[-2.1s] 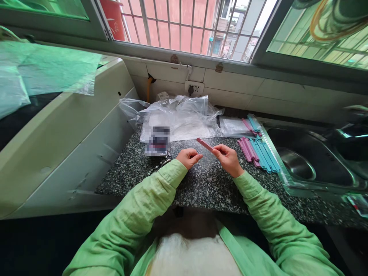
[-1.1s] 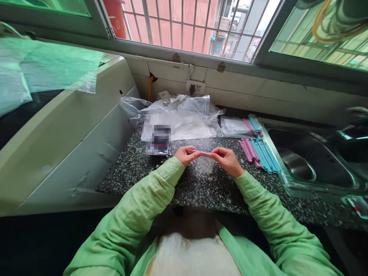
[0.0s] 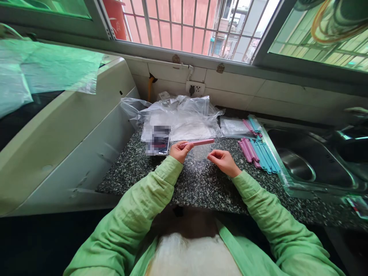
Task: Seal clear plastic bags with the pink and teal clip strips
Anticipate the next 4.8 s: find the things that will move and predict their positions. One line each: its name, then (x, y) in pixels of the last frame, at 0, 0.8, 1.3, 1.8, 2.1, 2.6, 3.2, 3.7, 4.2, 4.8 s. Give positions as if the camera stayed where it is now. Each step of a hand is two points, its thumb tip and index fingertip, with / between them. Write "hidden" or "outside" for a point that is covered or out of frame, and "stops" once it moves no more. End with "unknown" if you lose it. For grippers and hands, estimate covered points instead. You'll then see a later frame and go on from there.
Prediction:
pink clip strip: (201, 143) (204, 152) (212, 150) (242, 124) (249, 121) (244, 123) hidden hidden (242, 124) (242, 124)
small clear plastic bag: (200, 154) (204, 163) (210, 159) (237, 131) (242, 129) (238, 128) hidden hidden (232, 126) (232, 126)
small clear plastic bag: hidden hidden hidden hidden hidden hidden (219, 117) (228, 124) (201, 150) (196, 154)
left hand: (194, 143)/(191, 147) (202, 151)/(195, 154) (210, 146)/(205, 150) (235, 130)/(234, 134) (241, 126)/(240, 129) (236, 122)/(234, 123) (220, 121)/(219, 119) (220, 125)/(219, 126) (192, 143)/(191, 149) (190, 148)/(188, 151)
right hand: (207, 157)/(209, 160) (211, 152)/(211, 150) (218, 155)/(217, 154) (246, 130)/(247, 132) (250, 127)/(252, 128) (242, 120)/(246, 122) (224, 112)/(223, 114) (237, 118)/(234, 121) (212, 149)/(212, 152) (204, 154)/(204, 157)

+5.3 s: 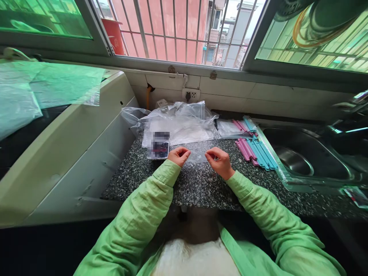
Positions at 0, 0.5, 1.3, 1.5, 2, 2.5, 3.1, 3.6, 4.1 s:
small clear plastic bag: (197, 155) (198, 154) (200, 154) (200, 155) (199, 154) (201, 153) (205, 151) (199, 150) (200, 149)
left hand: (191, 152)/(189, 154) (189, 149)/(186, 152) (190, 150)/(188, 152) (191, 150)/(187, 153) (189, 149)/(186, 151) (190, 149)/(188, 152) (197, 156)/(193, 157) (193, 151)/(189, 152) (195, 152)/(191, 154)
right hand: (207, 154)/(206, 157) (210, 153)/(210, 156) (212, 152)/(212, 156) (213, 152)/(213, 156) (214, 151)/(214, 155) (215, 149)/(215, 153) (218, 145)/(218, 149) (208, 153)/(208, 155) (206, 154)/(207, 155)

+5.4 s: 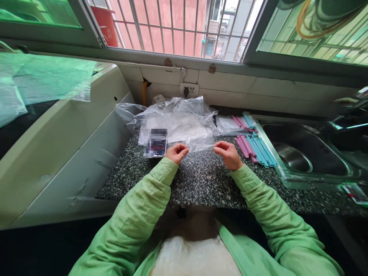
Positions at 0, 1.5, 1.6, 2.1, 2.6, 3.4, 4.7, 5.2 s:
small clear plastic bag: (201, 145) (202, 167) (203, 169) (207, 175) (208, 171) (204, 170) (201, 171) (200, 166)
left hand: (191, 149)/(187, 151) (197, 157)/(192, 159) (197, 159)/(192, 161) (201, 164)/(193, 167) (202, 165)/(193, 168) (200, 162)/(196, 165) (200, 158)/(194, 162) (196, 155)/(192, 159)
right hand: (213, 148)/(214, 149) (210, 154)/(211, 155) (209, 154)/(210, 155) (205, 156)/(208, 159) (204, 155)/(206, 158) (201, 156)/(203, 158) (200, 163)/(202, 166) (202, 159)/(204, 161)

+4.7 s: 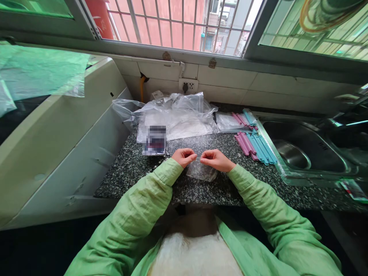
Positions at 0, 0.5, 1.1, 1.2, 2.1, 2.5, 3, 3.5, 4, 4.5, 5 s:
small clear plastic bag: (201, 169) (200, 164) (201, 164) (200, 166) (199, 161) (199, 161) (198, 169) (198, 166) (199, 164) (199, 169) (198, 170)
right hand: (200, 161)/(202, 163) (202, 157)/(204, 158) (203, 158)/(206, 160) (202, 159)/(205, 161) (205, 153)/(207, 154) (207, 150)/(209, 152) (202, 157)/(205, 159) (204, 154)/(205, 156) (205, 152)/(206, 154) (202, 157)/(203, 159) (201, 158)/(202, 160)

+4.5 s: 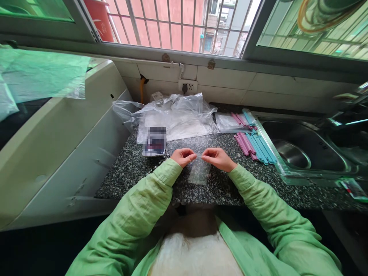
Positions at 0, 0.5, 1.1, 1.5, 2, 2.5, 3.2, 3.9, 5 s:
right hand: (201, 158)/(203, 160) (200, 159)/(202, 160) (202, 155)/(203, 157) (202, 157)/(202, 159) (201, 156)/(202, 158) (203, 154)/(204, 156) stops

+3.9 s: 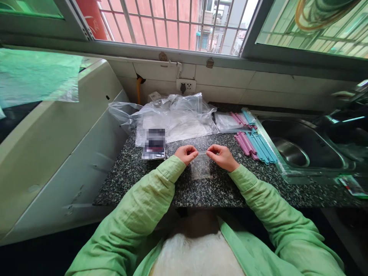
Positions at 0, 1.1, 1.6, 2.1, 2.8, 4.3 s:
right hand: (207, 152)/(207, 155) (205, 154)/(206, 157) (203, 153)/(204, 155) (204, 153)/(204, 156) (202, 156)/(203, 159) (201, 158)/(202, 160)

